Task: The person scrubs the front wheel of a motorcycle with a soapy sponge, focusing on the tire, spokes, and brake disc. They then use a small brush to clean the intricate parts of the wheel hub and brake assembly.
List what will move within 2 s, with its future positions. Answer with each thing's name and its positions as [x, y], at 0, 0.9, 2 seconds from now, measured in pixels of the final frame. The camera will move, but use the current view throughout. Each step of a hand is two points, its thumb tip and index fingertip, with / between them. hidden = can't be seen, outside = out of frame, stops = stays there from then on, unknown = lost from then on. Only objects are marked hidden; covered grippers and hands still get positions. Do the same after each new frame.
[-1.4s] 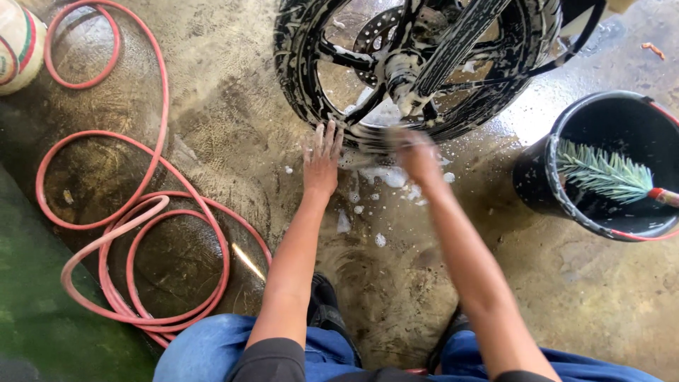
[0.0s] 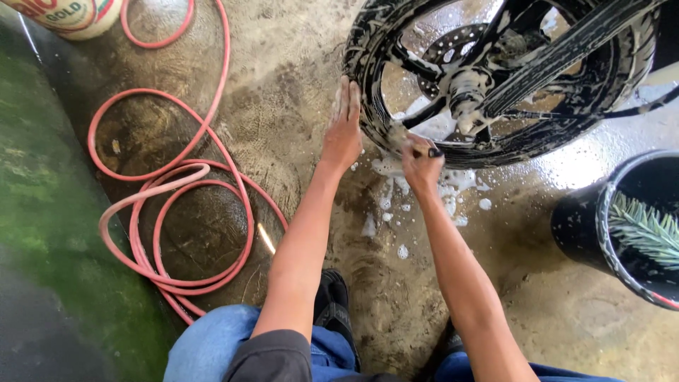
small wooden-handled scrub brush: [411, 143] [403, 70] [421, 70]
left hand: [349, 122]/[353, 80] [347, 104]/[340, 76] [349, 128]/[345, 86]
right hand: [401, 143]/[402, 137] [406, 98]/[406, 90] [410, 61]/[416, 50]

